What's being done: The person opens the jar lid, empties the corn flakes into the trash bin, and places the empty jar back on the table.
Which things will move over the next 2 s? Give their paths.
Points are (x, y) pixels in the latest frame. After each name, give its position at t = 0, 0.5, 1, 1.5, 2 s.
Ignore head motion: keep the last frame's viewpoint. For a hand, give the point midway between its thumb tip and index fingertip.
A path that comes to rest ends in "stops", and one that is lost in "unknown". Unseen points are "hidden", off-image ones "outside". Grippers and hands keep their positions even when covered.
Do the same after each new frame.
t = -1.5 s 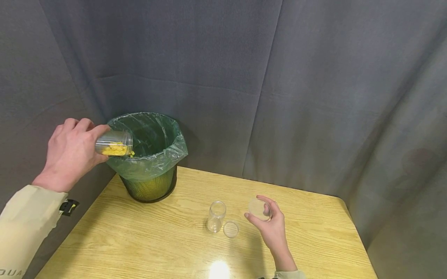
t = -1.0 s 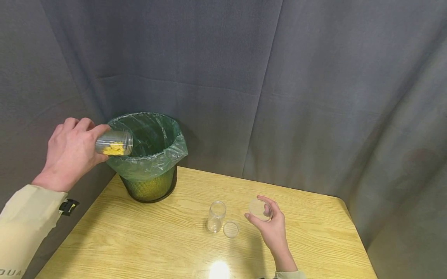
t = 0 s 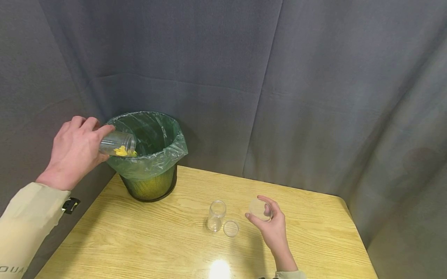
large clear plastic jar: (117, 143) (119, 143) (127, 141) (125, 131) (128, 135)
left hand: (116, 141) (118, 141) (123, 129) (123, 125) (123, 125)

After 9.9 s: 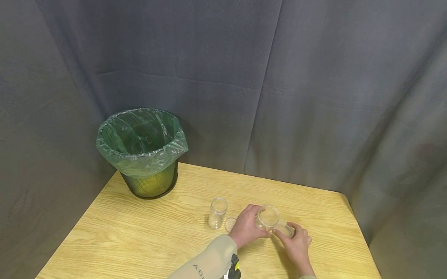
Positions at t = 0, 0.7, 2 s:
left hand: (265, 216) (263, 218) (266, 207)

